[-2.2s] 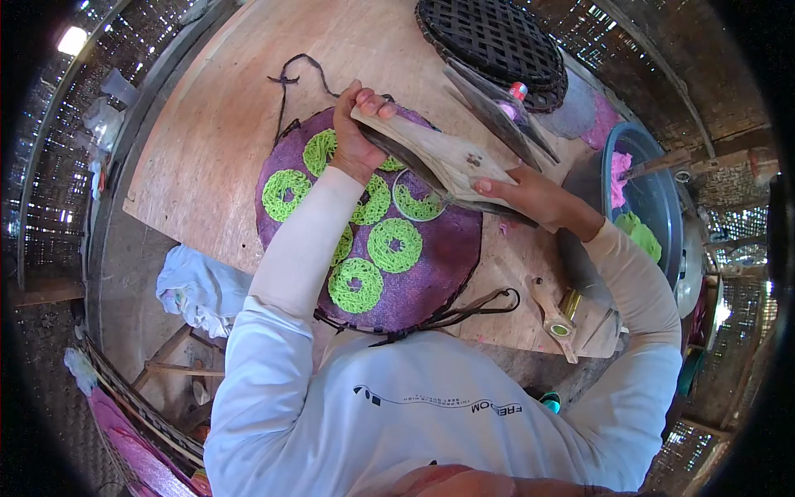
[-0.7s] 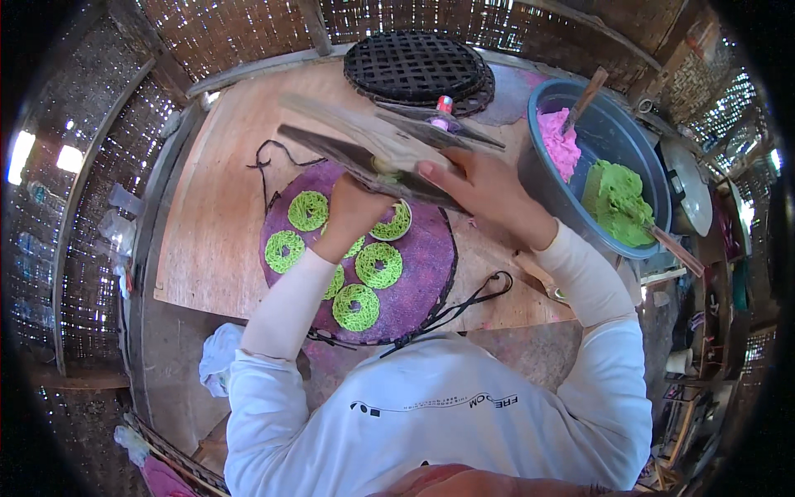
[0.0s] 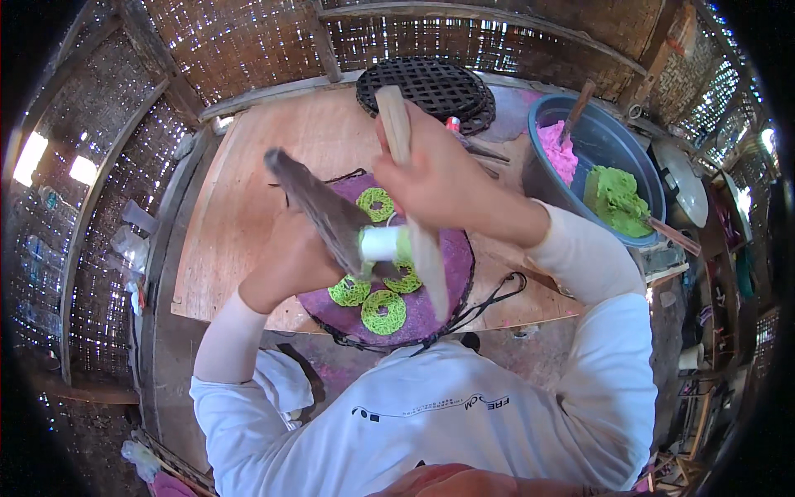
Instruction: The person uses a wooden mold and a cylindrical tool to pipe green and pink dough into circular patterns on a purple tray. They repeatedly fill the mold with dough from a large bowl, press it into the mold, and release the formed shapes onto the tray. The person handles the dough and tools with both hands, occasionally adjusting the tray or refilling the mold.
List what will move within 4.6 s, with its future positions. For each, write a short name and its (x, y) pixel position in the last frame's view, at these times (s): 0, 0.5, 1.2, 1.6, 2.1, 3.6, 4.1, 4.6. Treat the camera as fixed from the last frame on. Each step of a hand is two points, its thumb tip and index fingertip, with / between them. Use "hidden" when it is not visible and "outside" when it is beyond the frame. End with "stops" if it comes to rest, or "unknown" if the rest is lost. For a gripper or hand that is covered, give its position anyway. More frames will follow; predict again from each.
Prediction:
pale wooden press handle with white plunger: (416, 234) (490, 285) (695, 348) (627, 327) (605, 314) (640, 403) (678, 350) (632, 222)
dark gray wooden dough mold: (344, 239) (357, 241) (727, 268) (645, 283) (617, 275) hidden hidden hidden
brown wooden dough mold with brass tube: (573, 279) (573, 279) (573, 279) (573, 279) (573, 279) (560, 301) (501, 274) (524, 296)
left hand: (363, 256)/(365, 223) (383, 243)/(372, 215) (449, 219)/(446, 222) (587, 284)/(592, 246) (564, 294)/(561, 280) (546, 296)/(555, 284) (519, 293)/(520, 273) (559, 286)/(538, 224)
right hand: (372, 164)/(379, 144) (419, 264)/(437, 251) (713, 302)/(707, 309) (641, 290)/(641, 295) (610, 276)/(611, 284) (667, 365)/(669, 359) (709, 310)/(706, 293) (698, 219)/(686, 218)

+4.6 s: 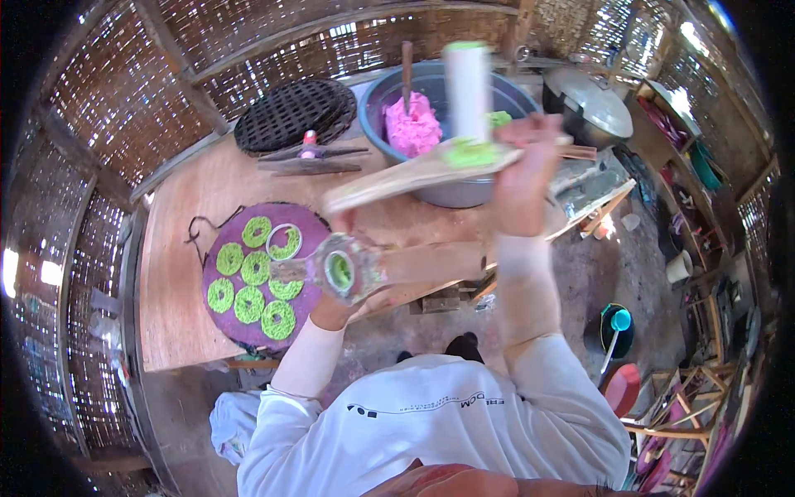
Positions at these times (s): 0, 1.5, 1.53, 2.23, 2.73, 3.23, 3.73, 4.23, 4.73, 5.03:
pale wooden press handle with white plunger: (466, 155) (324, 120) (324, 120) (333, 146) (297, 129) (305, 103) (374, 204) (366, 166) (271, 257) (283, 248)
brown wooden dough mold with brass tube: (342, 270) (339, 158) (340, 157) (361, 186) (330, 146) (309, 131) (279, 171) (287, 246) (275, 297) (278, 282)
flat wooden spatula with green-coated tip: (576, 152) (549, 117) (554, 119) (494, 124) (468, 134) (478, 138) (509, 145) stops
left hand: (381, 250)/(346, 200) (340, 140)/(301, 131) (342, 139)/(304, 129) (356, 160)/(340, 140) (345, 140)/(324, 133) (314, 128)/(300, 123) (297, 193)/(296, 157) (318, 243)/(293, 230) (307, 310)/(293, 278) (308, 289)/(298, 265)
right hand: (559, 115)/(538, 121) (514, 150)/(513, 149) (519, 151)/(518, 151) (436, 149)/(431, 138) (482, 148)/(479, 141) (497, 150)/(491, 147) (398, 147)/(335, 219) (365, 165)/(352, 148) (282, 303)/(259, 219) (297, 281)/(291, 239)

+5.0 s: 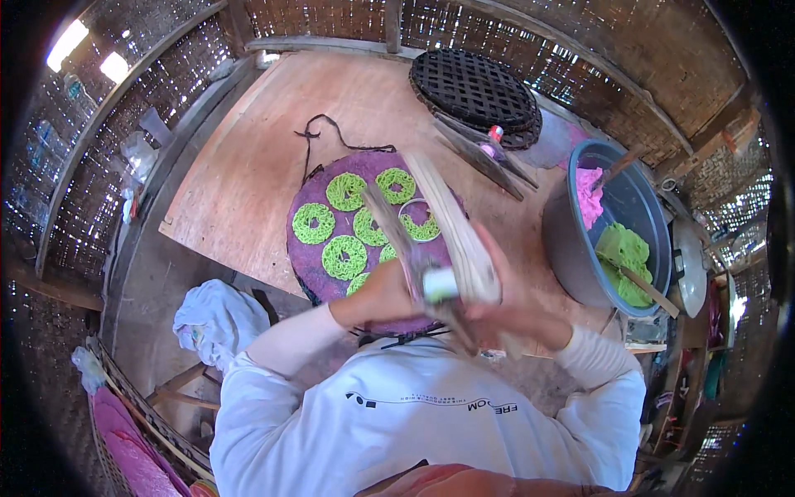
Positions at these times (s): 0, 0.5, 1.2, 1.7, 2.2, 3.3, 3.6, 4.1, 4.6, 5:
pale wooden press handle with white plunger: (465, 258) (504, 153) (475, 175) (452, 174) (445, 186) (317, 138) (288, 158) (293, 161) (303, 165) (437, 232)
brown wooden dough mold with brass tube: (412, 271) (452, 170) (451, 192) (427, 187) (424, 206) (319, 183) (301, 202) (303, 203) (309, 211) (392, 254)
white plastic shaping ring: (420, 220) (420, 220) (420, 220) (420, 220) (420, 220) (420, 220) (422, 220) (448, 225) (418, 307) (416, 306)
left hand: (444, 303)/(442, 268) (335, 44)/(399, 26) (392, 113)/(418, 106) (369, 107)/(388, 104) (361, 123)/(380, 124) (361, 182)/(334, 154) (339, 202)/(311, 175) (329, 206)/(317, 188) (344, 214)/(322, 185) (428, 267)/(411, 221)
right hand: (468, 310)/(470, 251) (546, 213)/(509, 208) (505, 197)/(490, 225) (480, 200)/(479, 218) (471, 211)/(479, 235) (430, 251)/(429, 201) (430, 248)/(425, 190) (454, 254)/(452, 193) (424, 335)/(425, 276) (492, 286)/(458, 272)

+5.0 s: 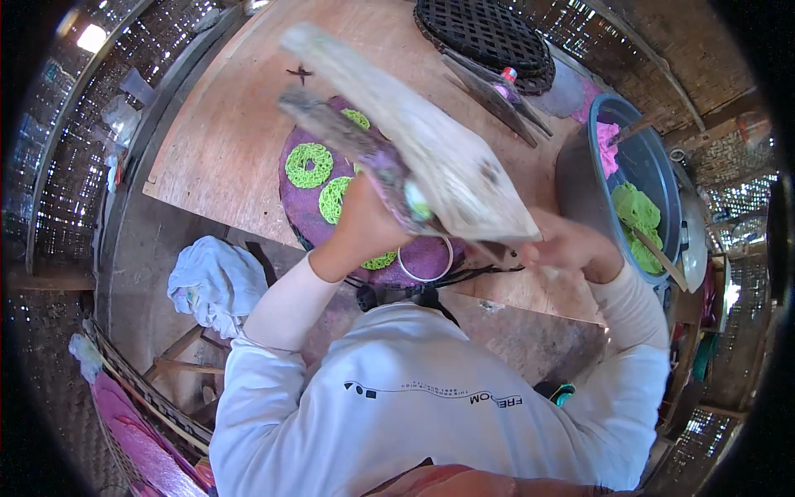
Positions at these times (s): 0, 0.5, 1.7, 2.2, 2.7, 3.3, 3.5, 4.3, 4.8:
pale wooden press handle with white plunger: (457, 171) (496, 205) (459, 221) (441, 215) (440, 226) (486, 170) (407, 157) (334, 145) (519, 123)
brown wooden dough mold with brass tube: (404, 196) (453, 242) (438, 252) (417, 237) (423, 253) (451, 203) (407, 209) (346, 192) (478, 152)
white plastic shaping ring: (425, 255) (425, 255) (425, 255) (425, 255) (425, 255) (425, 255) (424, 254) (463, 204) (457, 200)
left hand: (444, 212)/(425, 158) (256, 140)/(337, 56) (319, 179)/(334, 184) (303, 159)/(314, 179) (307, 171)/(324, 181) (485, 224)/(471, 174) (447, 210)/(416, 161) (386, 195)/(371, 164) (493, 168)/(483, 108)
right hand: (525, 238)/(480, 219) (546, 233)/(505, 260) (501, 229)/(510, 262) (482, 239)/(498, 250) (482, 238)/(501, 263) (526, 201)/(485, 214) (443, 282)/(442, 220) (462, 225)/(481, 165) (570, 179)/(518, 173)

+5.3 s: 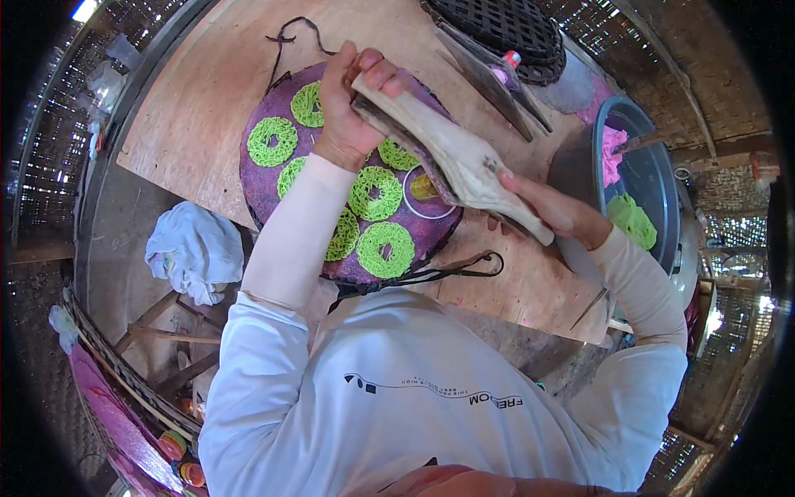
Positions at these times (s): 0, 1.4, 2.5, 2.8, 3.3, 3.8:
pale wooden press handle with white plunger: (470, 164) (457, 159) (503, 137) (370, 201) (356, 424) outside
brown wooden dough mold with brass tube: (437, 176) (428, 170) (460, 135) (354, 240) (319, 429) outside
left hand: (339, 42)/(359, 65) (337, 48)/(351, 69) (431, 174)/(434, 114) (420, 222)/(388, 170) (318, 418)/(302, 413) outside
right hand: (504, 170)/(483, 206) (485, 170)/(500, 205) (528, 171)/(501, 194) (439, 225)/(462, 180) (226, 407)/(209, 371) outside

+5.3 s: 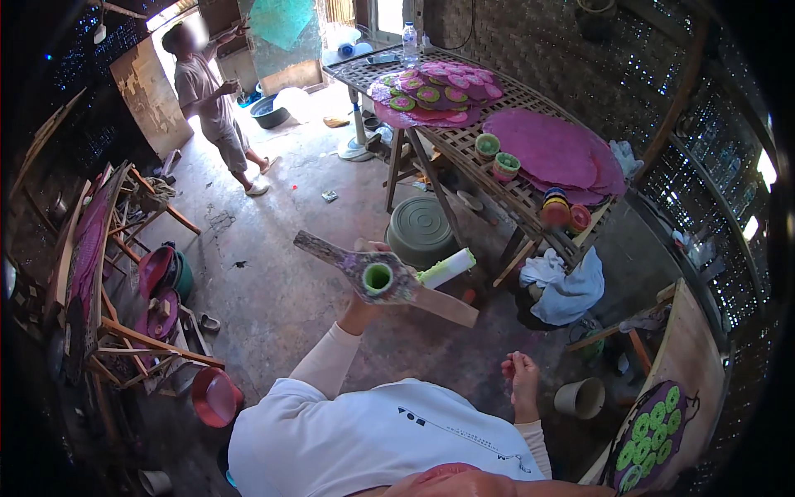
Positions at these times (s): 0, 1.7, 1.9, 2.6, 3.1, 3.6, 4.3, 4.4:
pale wooden press handle with white plunger: (437, 273) (441, 284) (447, 284) (452, 296) (505, 351) (536, 370) (589, 397) (624, 366)
brown wooden dough mold with brass tube: (378, 277) (401, 295) (398, 286) (398, 248) (481, 281) (526, 297) (602, 315) (630, 294)
left hand: (396, 278)/(385, 250) (414, 298)/(401, 271) (414, 292)/(405, 262) (403, 252)/(410, 251) (484, 298)/(487, 293) (526, 318)/(528, 311) (595, 335)/(601, 329) (625, 311)/(631, 305)
right hand: (516, 353)/(510, 355) (466, 424)/(467, 421) (489, 392)/(488, 388) (550, 350)/(549, 350) (550, 388)/(554, 364) (571, 410)/(577, 384) (626, 473)/(652, 457) outside

